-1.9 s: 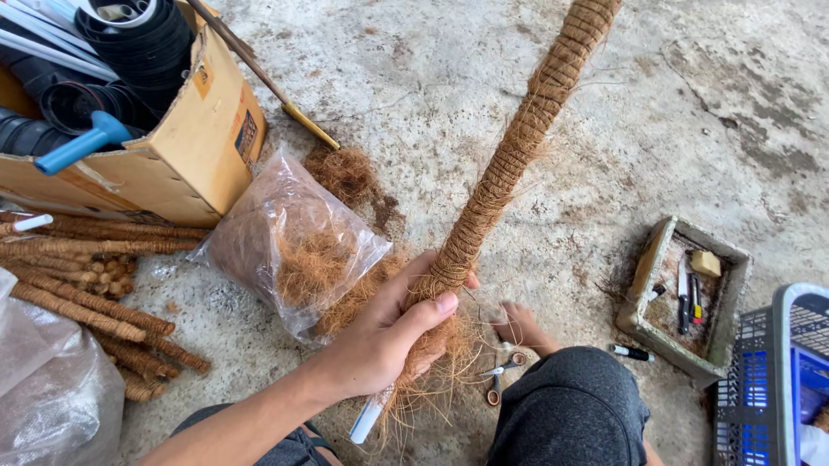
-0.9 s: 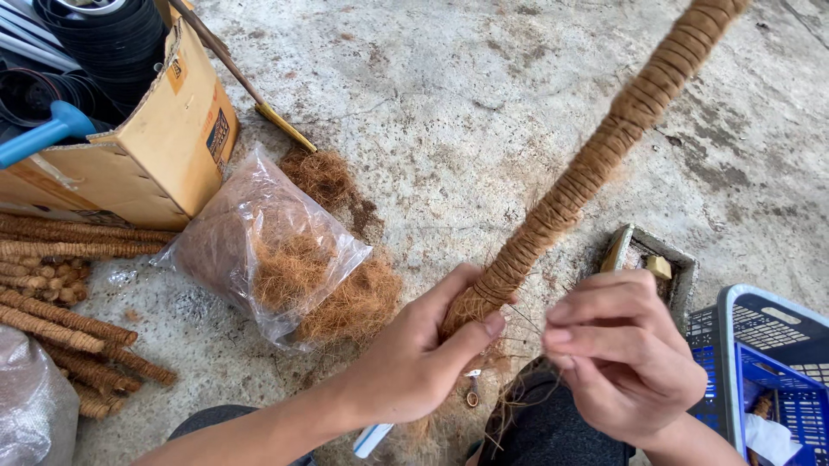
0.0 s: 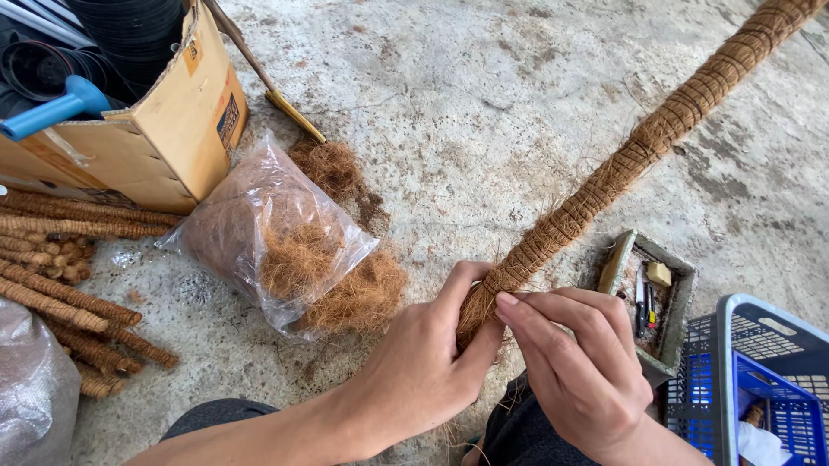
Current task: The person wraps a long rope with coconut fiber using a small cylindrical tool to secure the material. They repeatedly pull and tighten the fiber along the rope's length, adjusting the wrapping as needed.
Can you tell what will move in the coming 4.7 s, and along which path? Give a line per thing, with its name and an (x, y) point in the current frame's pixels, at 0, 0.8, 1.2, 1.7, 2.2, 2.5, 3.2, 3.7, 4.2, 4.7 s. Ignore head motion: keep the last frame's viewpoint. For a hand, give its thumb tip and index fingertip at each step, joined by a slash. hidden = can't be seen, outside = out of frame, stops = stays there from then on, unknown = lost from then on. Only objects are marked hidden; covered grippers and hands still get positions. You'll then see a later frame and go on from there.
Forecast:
coconut fiber wrapped pole: (619, 172) (619, 181) (616, 183) (610, 177) (595, 170) (588, 173) (580, 169) (592, 170) (597, 174) (607, 176)
left hand: (496, 329)/(493, 280) (494, 324)/(488, 274) (490, 325)/(485, 266) (492, 320)/(486, 265) (488, 309)/(481, 259) (487, 305)/(484, 260) (485, 300)/(480, 261) (488, 302)/(487, 264) (487, 306)/(488, 270) (489, 308)/(494, 278)
right hand: (513, 316)/(514, 295) (513, 302)/(527, 291) (518, 290)/(530, 283) (517, 293)/(529, 283) (530, 296)/(546, 278) (540, 293)/(545, 273) (559, 283)/(566, 264) (545, 303)/(547, 291) (545, 301)/(549, 284) (580, 299)/(574, 291)

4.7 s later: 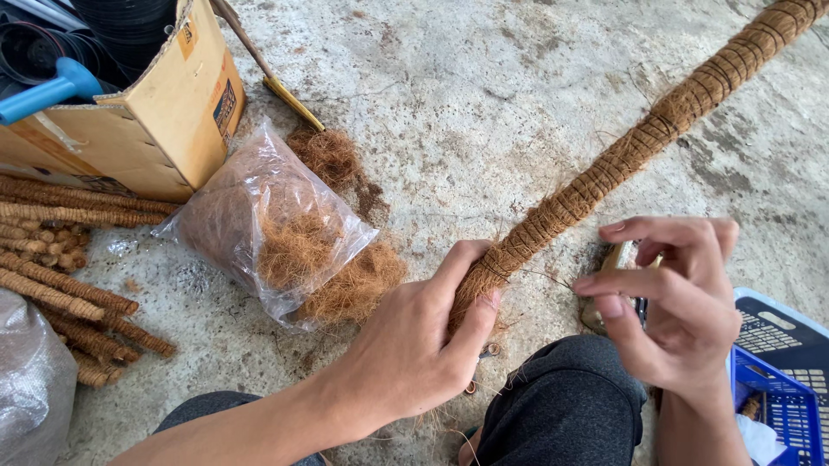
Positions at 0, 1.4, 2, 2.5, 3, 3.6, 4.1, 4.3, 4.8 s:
coconut fiber wrapped pole: (614, 164) (608, 158) (607, 159) (632, 170) (629, 168) (621, 164) (615, 164) (618, 163) (610, 161)
left hand: (490, 300)/(494, 269) (484, 303)/(499, 275) (484, 301)/(500, 274) (491, 312)/(503, 286) (492, 311)/(504, 281) (492, 310)/(498, 270) stops
right hand: (584, 291)/(577, 283) (514, 312)/(528, 294) (573, 303)/(565, 299) (552, 317)/(559, 296) (537, 299)/(556, 290) (517, 293)/(530, 283) (522, 290)/(532, 276) (525, 295)/(532, 278) (523, 287)/(536, 274)

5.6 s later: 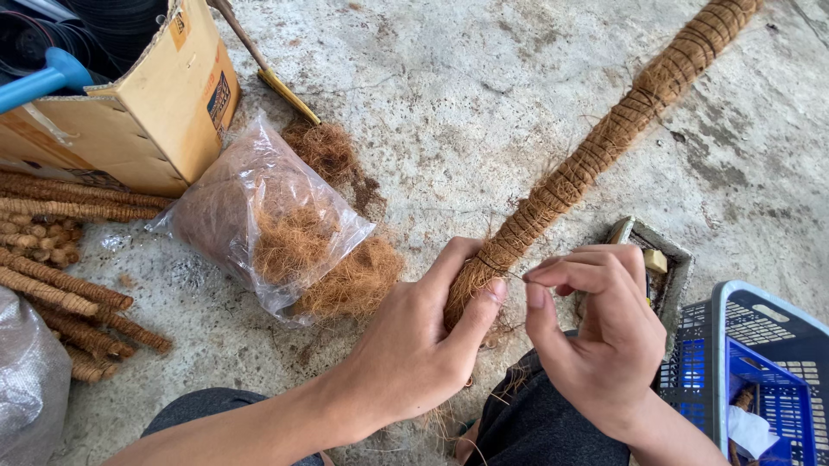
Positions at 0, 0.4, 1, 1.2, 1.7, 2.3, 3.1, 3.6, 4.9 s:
left hand: (496, 296)/(489, 259) (498, 299)/(498, 269) (495, 289)/(498, 268) (492, 285)/(497, 268) (499, 295)/(505, 273) (496, 303)/(499, 272) (500, 299)/(501, 279) (500, 301)/(499, 272) (500, 305)/(504, 277)

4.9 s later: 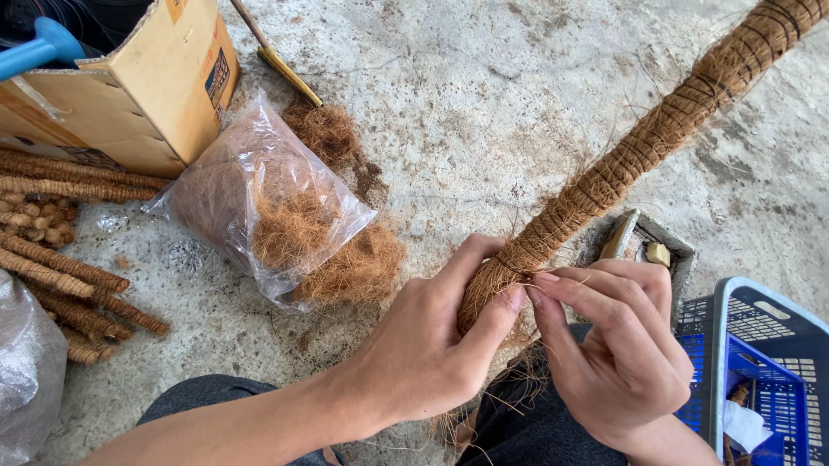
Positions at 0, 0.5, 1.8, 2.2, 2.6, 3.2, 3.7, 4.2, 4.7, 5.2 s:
coconut fiber wrapped pole: (632, 157) (638, 162) (636, 165) (644, 171) (639, 165) (643, 173) (641, 172) (650, 182) stops
left hand: (512, 302)/(516, 272) (513, 304)/(518, 280) (512, 307)/(518, 288) (508, 310)/(521, 290) (509, 308)/(516, 283) (517, 309)/(520, 293) (514, 305)/(517, 286) (524, 308)/(524, 292) stops
right hand: (534, 282)/(557, 275) (537, 281)/(555, 276) (547, 288)/(570, 276) (537, 293)/(560, 281) (540, 290)/(555, 285) (551, 295)/(544, 281) (537, 300)/(554, 290) (555, 311)/(564, 295) (539, 314)/(567, 287) (562, 308)/(562, 293)

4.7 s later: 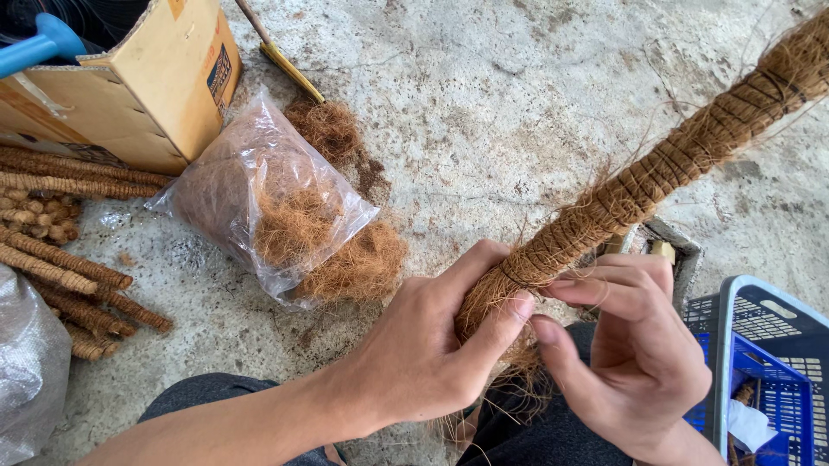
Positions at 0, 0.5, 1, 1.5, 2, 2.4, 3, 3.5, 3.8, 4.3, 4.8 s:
coconut fiber wrapped pole: (652, 177) (650, 173) (621, 151) (646, 164) (652, 170) (651, 174) (651, 176) (650, 177) (650, 177) (635, 168) (643, 164)
left hand: (519, 308)/(524, 289) (520, 304)/(526, 291) (510, 294)/(502, 250) (512, 303)/(525, 289) (516, 308)/(526, 293) (518, 309)/(527, 296) (513, 305)/(522, 285) (513, 306)/(520, 287) (511, 311)/(522, 290) (510, 299)/(522, 286) (510, 308)/(512, 270)
right hand: (538, 310)/(566, 283) (561, 305)/(561, 289) (543, 313)/(568, 292) (548, 304)/(573, 279) (545, 306)/(579, 296) (542, 305)/(560, 292) (535, 291)/(557, 288) (543, 305)/(544, 292) (556, 292)/(528, 271) (543, 288)/(546, 277) (540, 296)/(558, 293)

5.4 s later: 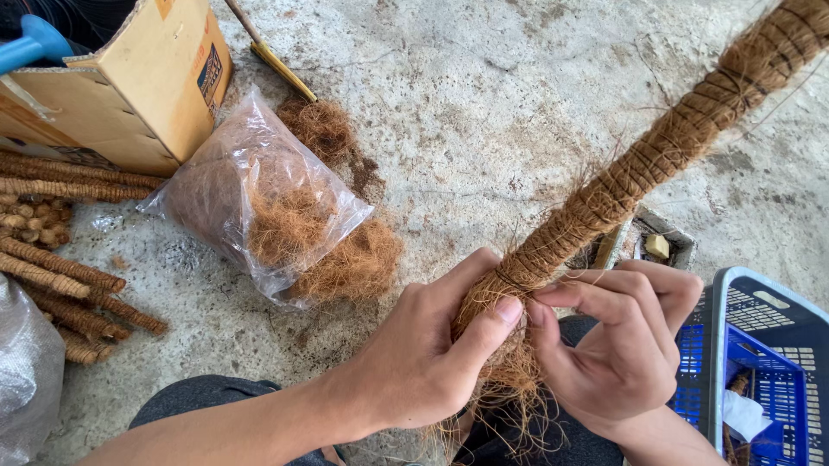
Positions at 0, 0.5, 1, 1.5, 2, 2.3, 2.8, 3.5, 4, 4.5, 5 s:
coconut fiber wrapped pole: (642, 167) (617, 157) (610, 159) (614, 159) (616, 160) (612, 159) (623, 161) (603, 157) (627, 163) (593, 157) (606, 161)
left hand: (506, 306)/(517, 288) (501, 300)/(501, 256) (502, 300)/(499, 255) (502, 300)/(496, 255) (503, 301)/(501, 260) (503, 301)/(505, 265) (508, 302)/(515, 296) (505, 296)/(512, 282) (509, 305)/(513, 299) (500, 290)/(512, 279) (503, 298)/(512, 288)
right hand: (533, 292)/(558, 289) (540, 298)/(559, 296) (534, 296)/(569, 284) (544, 293)/(565, 284) (533, 300)/(548, 287) (526, 298)/(542, 283) (534, 297)/(545, 290) (524, 296)/(541, 280) (539, 288)/(549, 284) (549, 288)/(552, 271) (536, 282)/(554, 274)

